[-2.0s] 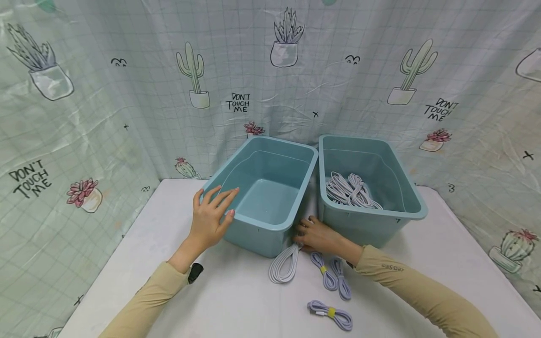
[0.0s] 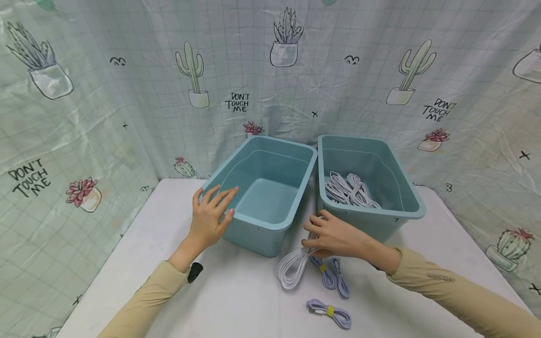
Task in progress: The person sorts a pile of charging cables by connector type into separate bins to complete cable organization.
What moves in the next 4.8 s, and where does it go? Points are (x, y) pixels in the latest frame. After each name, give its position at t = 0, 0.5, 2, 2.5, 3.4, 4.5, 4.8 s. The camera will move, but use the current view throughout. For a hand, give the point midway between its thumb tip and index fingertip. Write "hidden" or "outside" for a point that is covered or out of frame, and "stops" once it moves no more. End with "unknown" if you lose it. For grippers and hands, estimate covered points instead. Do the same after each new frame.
long white coiled cable: (299, 257) (311, 245) (376, 162) (378, 149) (368, 144) (362, 194) (362, 194)
right hand: (308, 252) (324, 239) (387, 160) (391, 148) (377, 143) (372, 146) (371, 160)

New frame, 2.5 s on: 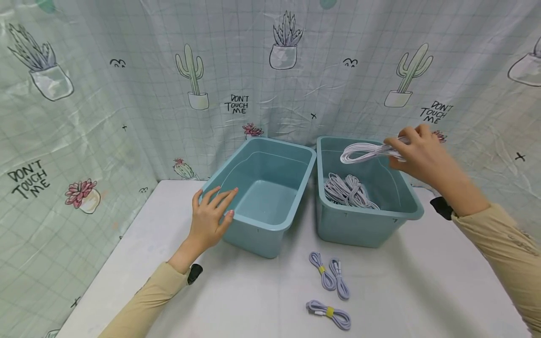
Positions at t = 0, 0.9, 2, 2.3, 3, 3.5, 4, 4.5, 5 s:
long white coiled cable: (377, 150) (367, 145) (362, 195) stops
right hand: (389, 150) (375, 145) (371, 148) (370, 161) (360, 198) (347, 226) (335, 259) (324, 292) (323, 308)

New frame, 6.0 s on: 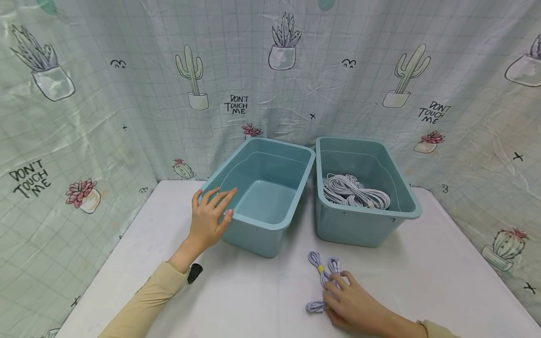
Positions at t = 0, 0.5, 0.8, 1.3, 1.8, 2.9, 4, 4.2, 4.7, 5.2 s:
purple cable with yellow tie: (325, 308) (325, 296) (324, 284) (323, 257) (320, 218) (290, 157) (262, 188) stops
right hand: (324, 307) (326, 296) (326, 283) (329, 258) (326, 216) (293, 155) (256, 146) (263, 147) (284, 156) (312, 173)

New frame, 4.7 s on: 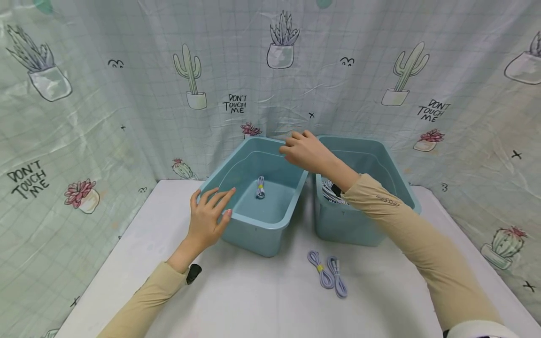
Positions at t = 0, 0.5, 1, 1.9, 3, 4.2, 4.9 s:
purple cable with yellow tie: (320, 269) (320, 269) (320, 269) (320, 269) (320, 269) (308, 283) (309, 277)
right hand: (283, 156) (310, 173) (328, 194) (334, 244) (320, 268) (304, 289) (305, 280)

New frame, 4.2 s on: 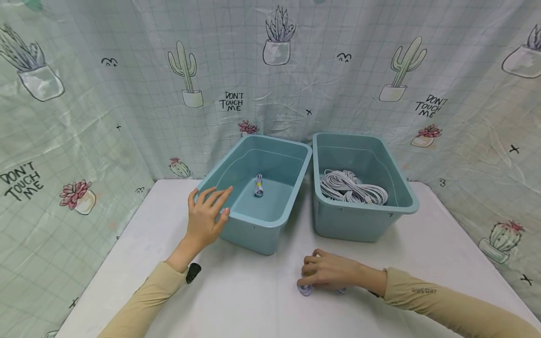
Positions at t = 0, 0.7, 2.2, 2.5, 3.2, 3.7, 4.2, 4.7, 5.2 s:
purple cable with yellow tie: (307, 281) (307, 275) (309, 225) (305, 207) (292, 174) (274, 161) (259, 150) (259, 171) (263, 191)
right hand: (303, 287) (304, 278) (305, 235) (301, 216) (285, 182) (270, 163) (253, 152) (251, 145) (269, 153)

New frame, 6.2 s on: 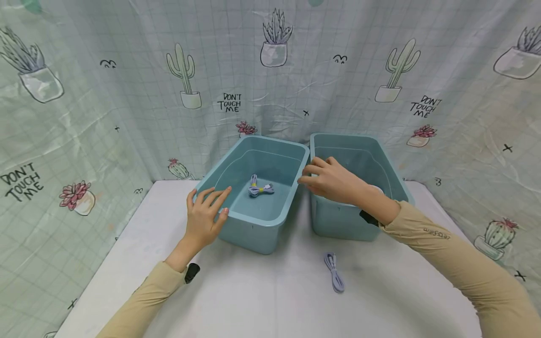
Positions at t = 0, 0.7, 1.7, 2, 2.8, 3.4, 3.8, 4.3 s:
right hand: (303, 187) (324, 227) (344, 271) (346, 276) (335, 279) stops

